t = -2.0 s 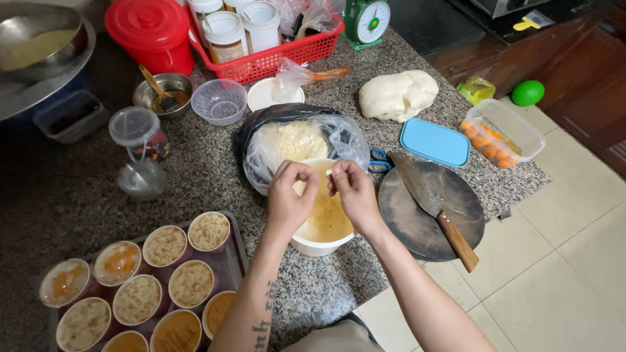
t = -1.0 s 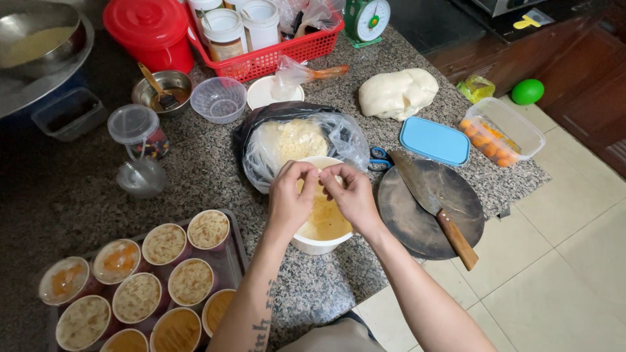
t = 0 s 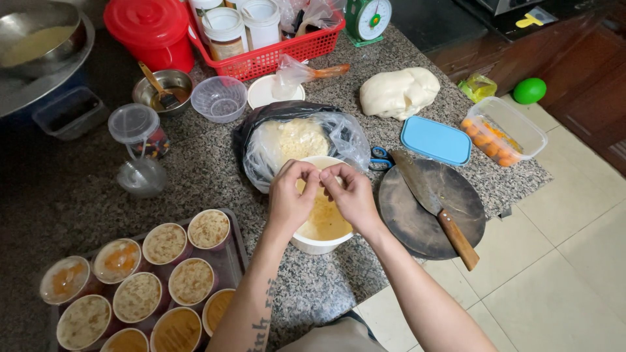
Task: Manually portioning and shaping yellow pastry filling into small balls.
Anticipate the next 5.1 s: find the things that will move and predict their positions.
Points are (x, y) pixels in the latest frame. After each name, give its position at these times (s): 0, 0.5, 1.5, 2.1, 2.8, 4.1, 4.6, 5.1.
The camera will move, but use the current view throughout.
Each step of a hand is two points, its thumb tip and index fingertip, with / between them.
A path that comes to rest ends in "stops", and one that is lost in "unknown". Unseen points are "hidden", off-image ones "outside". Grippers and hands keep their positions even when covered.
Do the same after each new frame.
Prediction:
left hand: (316, 173)/(315, 175) (318, 173)/(318, 174) (304, 168)/(306, 170) (323, 179)/(325, 172) (306, 169)/(312, 163) (311, 170)/(314, 174) (309, 169)/(311, 171) (316, 174)/(313, 177)
right hand: (323, 172)/(322, 177) (326, 172)/(323, 179) (328, 172)/(325, 174) (332, 177)/(331, 149) (329, 167)/(324, 173) stops

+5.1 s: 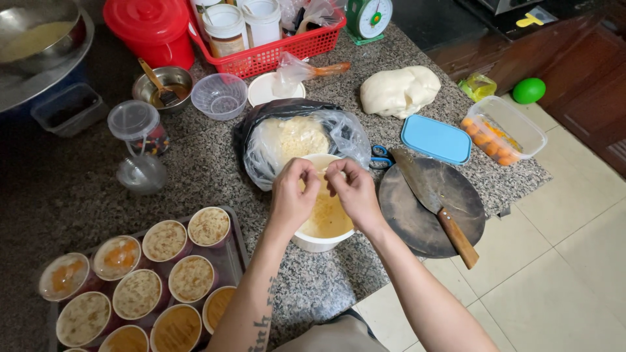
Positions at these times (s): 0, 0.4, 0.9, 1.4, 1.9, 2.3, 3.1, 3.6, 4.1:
left hand: (316, 172)/(314, 175) (317, 171)/(319, 174) (320, 172)/(319, 173) (315, 170)/(316, 173) (316, 174)/(314, 176) (319, 173)/(317, 172) (306, 165)/(309, 167) (327, 178)/(329, 172) (316, 168)/(318, 170)
right hand: (331, 169)/(326, 173) (324, 172)/(322, 176) (326, 171)/(325, 173) (330, 168)/(327, 172) (327, 173)/(323, 178) (326, 171)/(323, 172) (326, 171)/(324, 166) (334, 179)/(333, 148) (328, 176)/(325, 156)

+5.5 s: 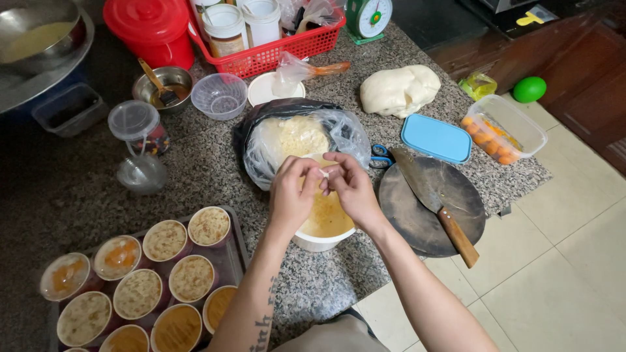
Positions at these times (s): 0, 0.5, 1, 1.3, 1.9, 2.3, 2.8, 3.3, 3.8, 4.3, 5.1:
left hand: (315, 169)/(317, 169) (328, 177)/(325, 166) (311, 165)/(315, 165) (317, 170)/(317, 166) (312, 166)/(314, 168) (292, 161)/(297, 162) (317, 173)/(318, 175) (317, 172)/(316, 174) (319, 171)/(318, 173) (320, 171)/(315, 167) (324, 178)/(324, 167)
right hand: (332, 173)/(326, 154) (339, 168)/(331, 151) (322, 173)/(319, 177) (334, 166)/(325, 158) (324, 173)/(320, 171) (339, 161)/(331, 166) (344, 160)/(336, 164) (325, 170)/(323, 172) (327, 169)/(324, 172) (330, 167)/(327, 169) (333, 176)/(334, 147)

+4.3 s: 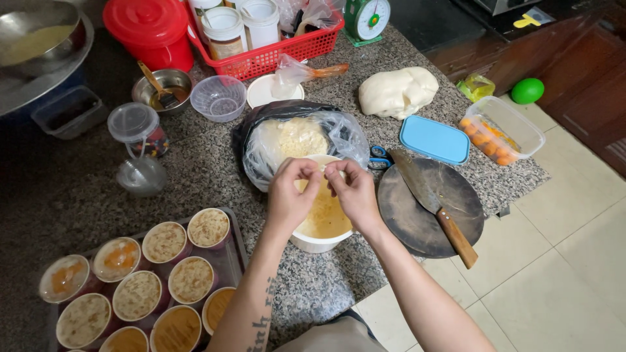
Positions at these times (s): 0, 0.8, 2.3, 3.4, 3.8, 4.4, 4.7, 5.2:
left hand: (319, 173)/(315, 169) (324, 179)/(323, 168) (312, 172)/(314, 161) (303, 165)/(307, 163) (312, 169)/(314, 168) (318, 173)/(320, 173) (315, 173)/(315, 165) (313, 169)/(316, 169)
right hand: (329, 169)/(326, 170) (333, 177)/(333, 148) (340, 166)/(332, 155) (333, 166)/(327, 170) (332, 167)/(329, 168) (329, 173)/(325, 156) (336, 171)/(332, 155) (327, 172)/(319, 166)

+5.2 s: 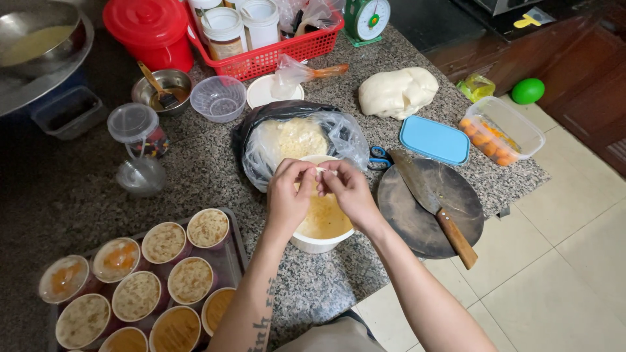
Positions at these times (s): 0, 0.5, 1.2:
left hand: (312, 169)/(315, 169) (299, 168)/(301, 170) (306, 166)/(307, 168)

